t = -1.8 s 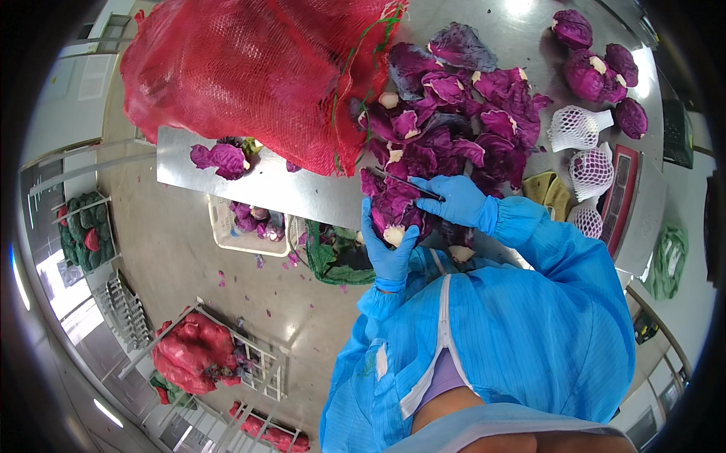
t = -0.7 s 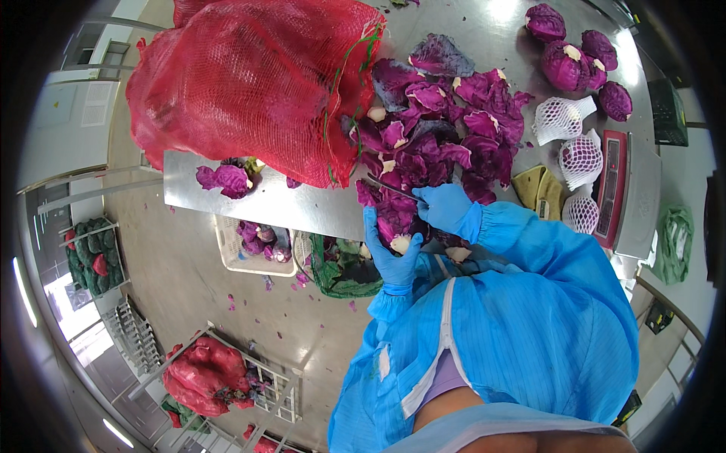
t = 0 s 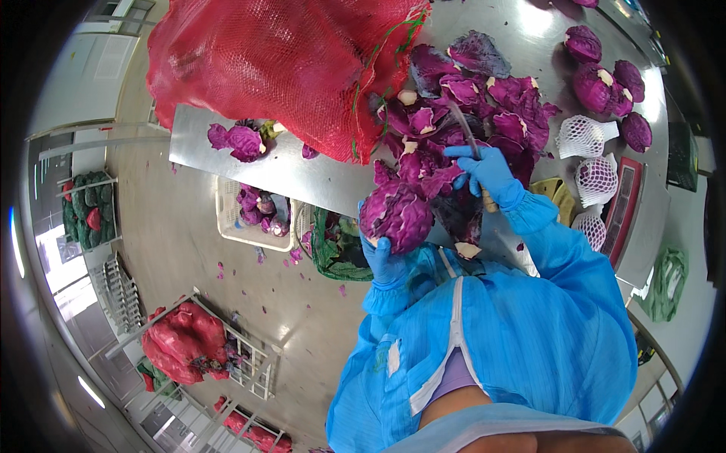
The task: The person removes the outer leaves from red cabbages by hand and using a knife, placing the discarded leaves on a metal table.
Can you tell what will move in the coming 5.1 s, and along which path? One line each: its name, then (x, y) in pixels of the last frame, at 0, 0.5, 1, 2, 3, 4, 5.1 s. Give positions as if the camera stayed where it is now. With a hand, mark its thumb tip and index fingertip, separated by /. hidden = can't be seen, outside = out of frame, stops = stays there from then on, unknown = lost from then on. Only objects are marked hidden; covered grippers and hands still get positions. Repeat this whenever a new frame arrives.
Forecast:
red cabbage: (397, 217) (398, 209) (395, 207) (411, 223) (418, 227) (426, 230) (430, 222)
curved knife: (470, 138) (435, 198) (458, 188) (445, 189) (447, 164) (433, 208) (444, 187)
left hand: (385, 241)/(365, 207) (414, 224)/(360, 205) (373, 226)/(379, 204) (383, 231)/(387, 200) (388, 222)/(401, 203) (412, 215)/(412, 206) (448, 244)/(421, 211)
right hand: (460, 162)/(450, 154) (426, 218)/(429, 176) (445, 210)/(435, 207) (434, 211)/(429, 172) (457, 182)/(458, 177) (451, 212)/(433, 187) (434, 216)/(439, 199)

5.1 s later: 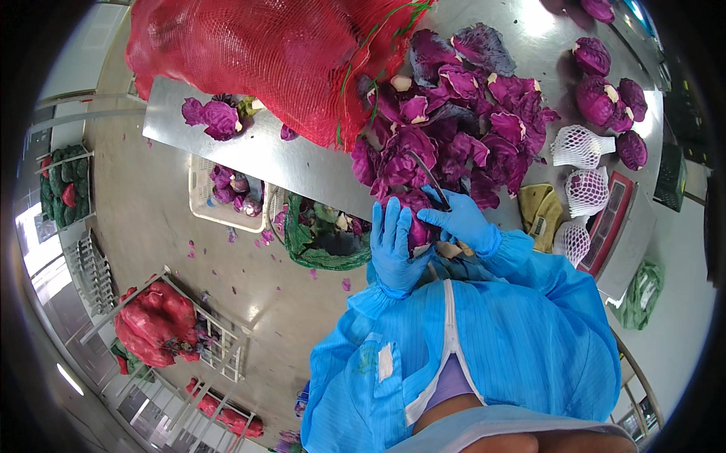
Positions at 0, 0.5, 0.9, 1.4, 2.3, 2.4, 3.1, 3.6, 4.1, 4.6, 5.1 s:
red cabbage: (414, 219) (422, 214) (409, 213) (408, 219) (418, 218) (420, 219) (391, 211) (400, 223) (398, 226) stops
curved knife: (432, 182) (436, 197) (467, 194) (447, 176) (442, 204) (435, 202) (432, 211) (414, 233) (432, 152) (411, 203) (411, 226)
left hand: (430, 242)/(407, 207) (437, 235)/(414, 198) (428, 228)/(388, 199) (428, 236)/(393, 210) (439, 234)/(408, 213) (441, 234)/(414, 209) (403, 230)/(364, 194) (406, 232)/(382, 191) (400, 247)/(379, 198) (399, 250)/(386, 200) (400, 256)/(400, 205)
right hand: (420, 213)/(425, 194) (443, 209)/(447, 198) (449, 210)/(456, 169) (425, 213)/(422, 196) (431, 215)/(438, 201) (432, 218)/(442, 204) (414, 226)/(408, 181) (423, 212)/(393, 198) (425, 186)/(413, 148) (411, 228)/(403, 212) (420, 234)/(414, 222)

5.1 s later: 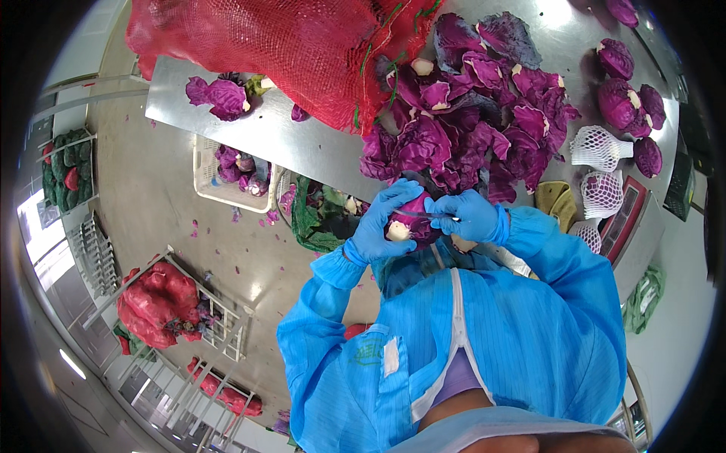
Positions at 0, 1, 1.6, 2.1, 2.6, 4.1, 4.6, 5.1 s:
red cabbage: (414, 221) (421, 212) (428, 210) (426, 208) (417, 206) (419, 201) stops
curved knife: (427, 215) (434, 204) (454, 210) (460, 194) (444, 216) (451, 147) (414, 186) (431, 176)
left hand: (414, 246)/(416, 193) (436, 231)/(400, 187) (441, 234)/(406, 191) (436, 225)/(397, 186) (416, 214)/(399, 172) (419, 200)/(399, 168) (426, 205)/(404, 170) (436, 210)/(406, 172)
right hand: (435, 225)/(430, 211) (438, 230)/(436, 190) (443, 225)/(447, 216) (455, 224)/(454, 208) (470, 227)/(460, 206) (468, 157)/(460, 124) (437, 194)/(427, 178) (438, 191)/(444, 184)

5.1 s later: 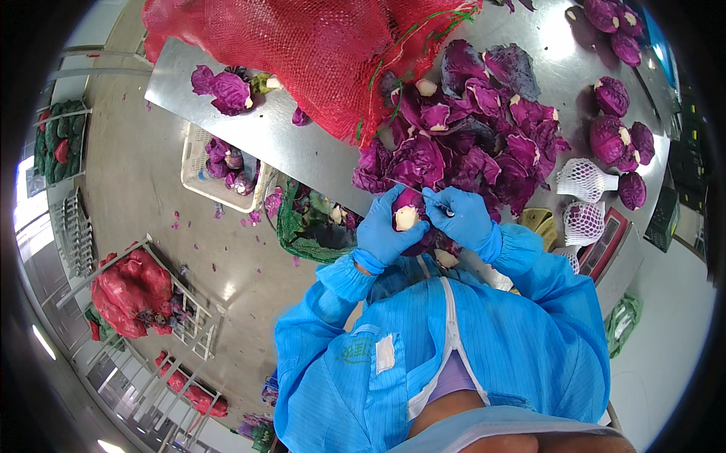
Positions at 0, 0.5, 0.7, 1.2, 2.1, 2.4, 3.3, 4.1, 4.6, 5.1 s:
curved knife: (422, 194) (435, 228) (439, 229) (439, 222) (431, 209) (412, 225) (444, 199) (405, 242) (410, 232) (422, 242)
left hand: (423, 227)/(398, 187) (416, 231)/(391, 192) (409, 230)/(391, 189) (411, 226)/(392, 188) (424, 229)/(397, 188) (426, 229)/(398, 188) (424, 242)/(391, 202) (427, 231)/(393, 188) (420, 228)/(397, 185) (415, 234)/(402, 187)
right hand: (427, 209)/(433, 202) (454, 243)/(444, 209) (468, 233)/(448, 211) (464, 224)/(446, 202) (427, 223)/(416, 188) (426, 215)/(416, 201) (437, 225)/(437, 192) (424, 219)/(415, 196) (422, 223)/(410, 205) (434, 223)/(407, 203)

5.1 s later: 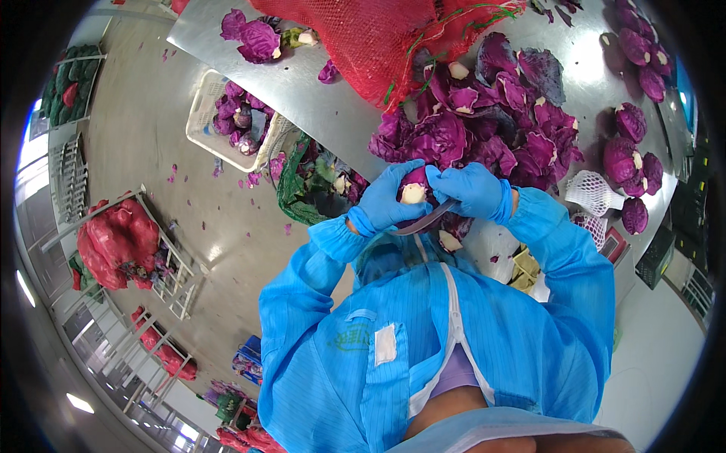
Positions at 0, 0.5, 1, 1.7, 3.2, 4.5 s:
red cabbage: (417, 193) (418, 198) (419, 202) (429, 205) (425, 201) (411, 191)
curved knife: (430, 219) (462, 146) (440, 187) (462, 215) (513, 175) (488, 178)
left hand: (424, 211)/(418, 162) (417, 208)/(410, 164) (430, 227)/(411, 173) (437, 229)/(409, 177) (432, 225)/(401, 177) (372, 176)/(404, 167)
right hand: (444, 203)/(423, 176) (446, 176)/(449, 160) (434, 214)/(440, 201) (439, 224)/(450, 211) (487, 186)/(485, 184) (462, 194)/(462, 172)

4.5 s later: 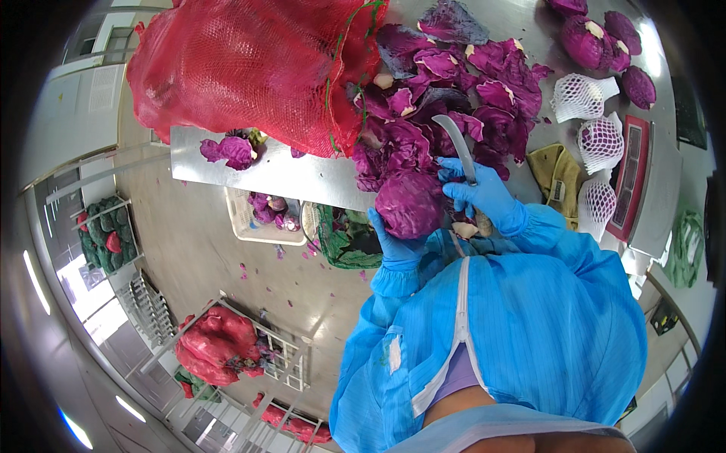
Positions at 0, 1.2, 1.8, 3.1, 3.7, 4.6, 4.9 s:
red cabbage: (410, 204) (422, 176) (421, 172) (424, 201) (421, 203) (424, 193) (427, 185)
curved knife: (464, 155) (435, 192) (415, 180) (452, 119) (410, 189) (419, 185) (421, 197)
left hand: (367, 211)/(397, 186) (446, 200)/(383, 154) (452, 199)/(396, 157) (447, 234)/(394, 179) (437, 231)/(397, 182) (431, 211)/(407, 159) (438, 204)/(413, 157)
right hand: (445, 185)/(441, 163) (447, 207)/(451, 155) (435, 196)/(432, 147) (434, 161)/(431, 119) (433, 194)/(422, 160) (435, 192)/(416, 171) (443, 181)/(416, 162)

